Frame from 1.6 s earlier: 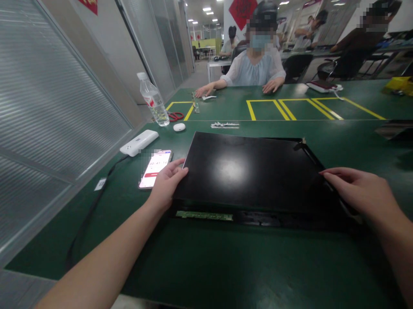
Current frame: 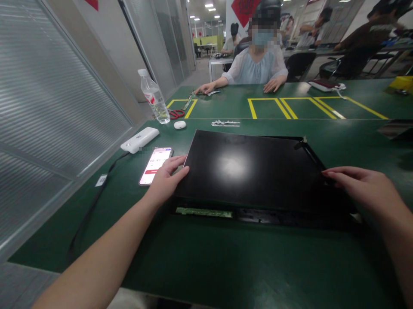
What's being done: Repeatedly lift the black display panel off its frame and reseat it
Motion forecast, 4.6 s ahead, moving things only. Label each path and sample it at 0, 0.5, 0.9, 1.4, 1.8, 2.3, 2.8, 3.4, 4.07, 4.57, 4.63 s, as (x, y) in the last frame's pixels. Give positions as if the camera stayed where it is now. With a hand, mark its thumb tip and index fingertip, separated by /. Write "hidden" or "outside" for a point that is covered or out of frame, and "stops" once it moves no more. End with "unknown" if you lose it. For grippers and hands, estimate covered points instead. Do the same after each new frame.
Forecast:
left hand: (190, 168)/(190, 158) (191, 174)/(193, 167) (192, 176)/(193, 171) (191, 177)/(195, 169) (198, 191)/(202, 177) (195, 204)/(203, 195) (197, 202)/(206, 203) (197, 201)/(208, 203) (187, 174)/(191, 167) (186, 179)/(193, 172) (185, 179)/(193, 171)
right hand: (329, 175)/(326, 176) (332, 175)/(326, 176) (332, 175)/(327, 176) (329, 174)/(327, 176) (327, 175)/(326, 178) (326, 175)/(324, 178) (327, 175)/(326, 178) (326, 176)/(327, 179) (332, 174)/(330, 176) (314, 181)/(308, 173) (314, 181)/(309, 173)

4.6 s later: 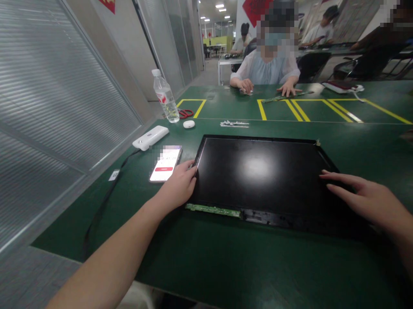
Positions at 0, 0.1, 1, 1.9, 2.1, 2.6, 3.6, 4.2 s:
left hand: (195, 178)/(201, 171) (194, 177)/(201, 171) (192, 174)/(197, 162) (192, 165)/(196, 157) (193, 165)/(192, 156) (197, 164)/(197, 153) (200, 170)/(190, 154) (200, 168)/(201, 159)

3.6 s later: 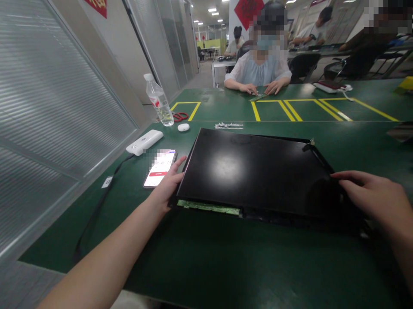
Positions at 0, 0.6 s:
left hand: (195, 174)/(185, 158) (195, 172)/(196, 163)

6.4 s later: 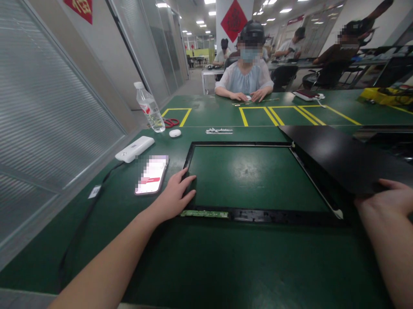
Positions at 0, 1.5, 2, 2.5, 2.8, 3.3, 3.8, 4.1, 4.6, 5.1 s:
black display panel: (355, 159) (344, 152) (299, 154) (264, 174) (239, 169) (239, 167) (245, 171) stops
left hand: (194, 191)/(195, 178) (193, 187)/(196, 174) (182, 169)/(185, 162) (175, 176)/(187, 157) (166, 168)/(173, 150) (173, 170)/(178, 156) (183, 177)/(185, 160) (186, 178)/(187, 161) (187, 177)/(189, 161) (183, 175)/(184, 163)
right hand: (377, 180)/(387, 178) (384, 170)/(389, 169) (366, 169)/(372, 167) unknown

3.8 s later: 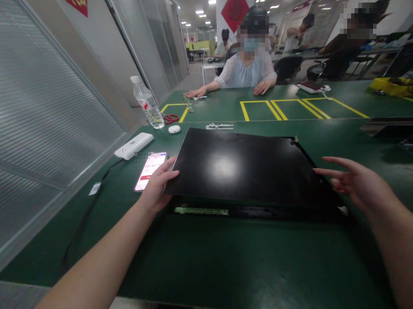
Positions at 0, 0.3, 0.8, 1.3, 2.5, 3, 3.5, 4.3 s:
right hand: (333, 161)/(322, 160) (333, 162)/(323, 160) (331, 162)/(322, 162) (328, 163)/(320, 162) (323, 165)/(318, 165) (319, 167)/(315, 166) (316, 169)/(315, 168) (316, 171)/(315, 171)

